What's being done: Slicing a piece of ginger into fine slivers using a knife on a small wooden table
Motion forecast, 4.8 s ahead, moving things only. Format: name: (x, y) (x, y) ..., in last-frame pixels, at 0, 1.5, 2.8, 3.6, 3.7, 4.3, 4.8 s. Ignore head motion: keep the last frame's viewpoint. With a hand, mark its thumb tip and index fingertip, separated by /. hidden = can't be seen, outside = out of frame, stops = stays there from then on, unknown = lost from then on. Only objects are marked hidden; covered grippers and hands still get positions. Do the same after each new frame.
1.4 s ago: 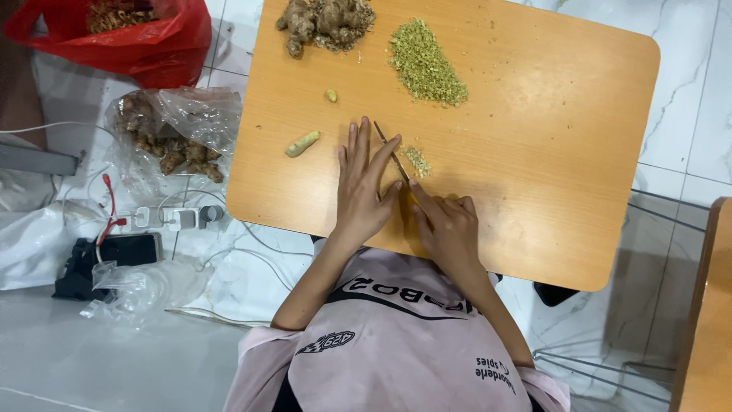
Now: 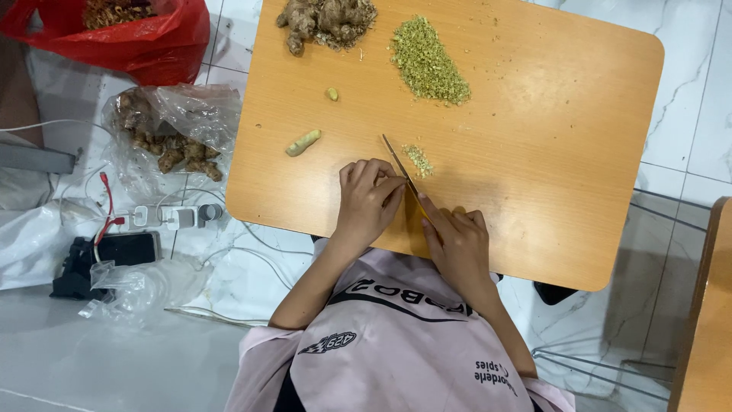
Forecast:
yellow-handled knife: (415, 192) (407, 181) (412, 191) (424, 198) (431, 195) (421, 197) (419, 198)
left hand: (403, 186)/(403, 186) (403, 188)/(403, 187) (401, 187)/(403, 188) (404, 186)/(402, 186) (402, 186)/(401, 187) (403, 188)/(403, 183) (397, 184)/(396, 138)
right hand: (426, 217)/(415, 196) (420, 208)/(411, 185) (422, 214)/(411, 192) (435, 222)/(429, 199) (441, 221)/(436, 197) (431, 223)/(424, 198) (428, 222)/(421, 198)

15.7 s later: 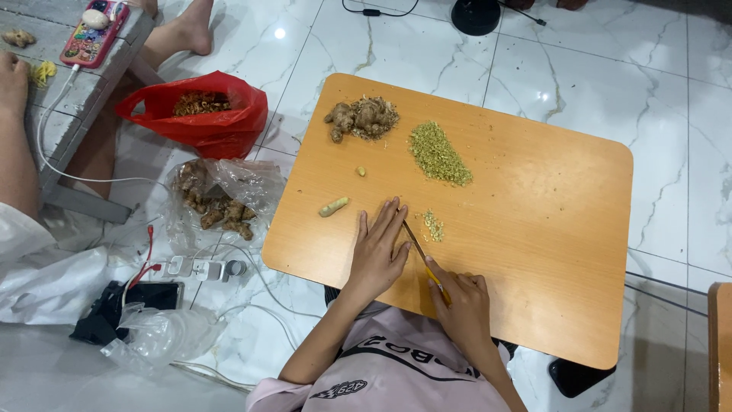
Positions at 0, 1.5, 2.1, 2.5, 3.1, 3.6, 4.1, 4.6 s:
yellow-handled knife: (423, 255) (426, 257) (440, 250) (434, 257) (426, 258) stops
right hand: (434, 284)/(429, 258) (438, 283)/(431, 259) (455, 279)/(448, 256) (445, 281)/(439, 257) (435, 281)/(430, 259) stops

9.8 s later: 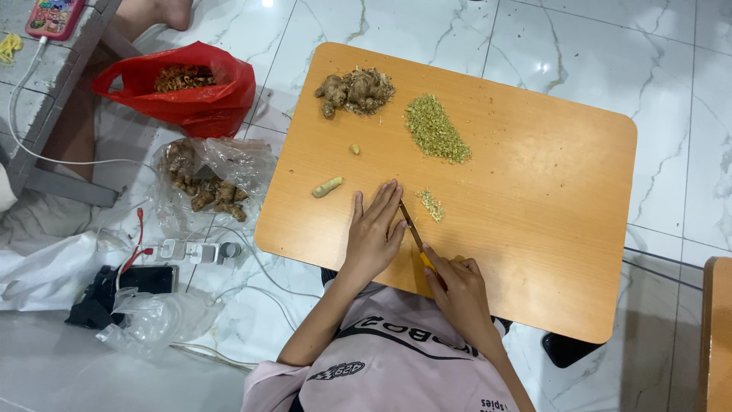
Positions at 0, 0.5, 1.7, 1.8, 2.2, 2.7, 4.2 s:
yellow-handled knife: (420, 244) (420, 244) (431, 243) (431, 242) (427, 244) (449, 238) (429, 252)
thin peeled ginger slice: hidden hidden hidden hidden (393, 243) (394, 242) (400, 228)
left hand: (402, 223)/(398, 189) (402, 225)/(398, 189) (405, 225)/(400, 203) (403, 223)/(400, 221) (385, 219)/(403, 205) (400, 252)/(398, 234) (401, 257)/(409, 236)
right hand: (427, 270)/(425, 245) (427, 270)/(424, 245) (437, 265)/(433, 243) (438, 268)/(436, 244) (436, 272)/(432, 250) (457, 262)/(454, 243) (441, 278)/(437, 252)

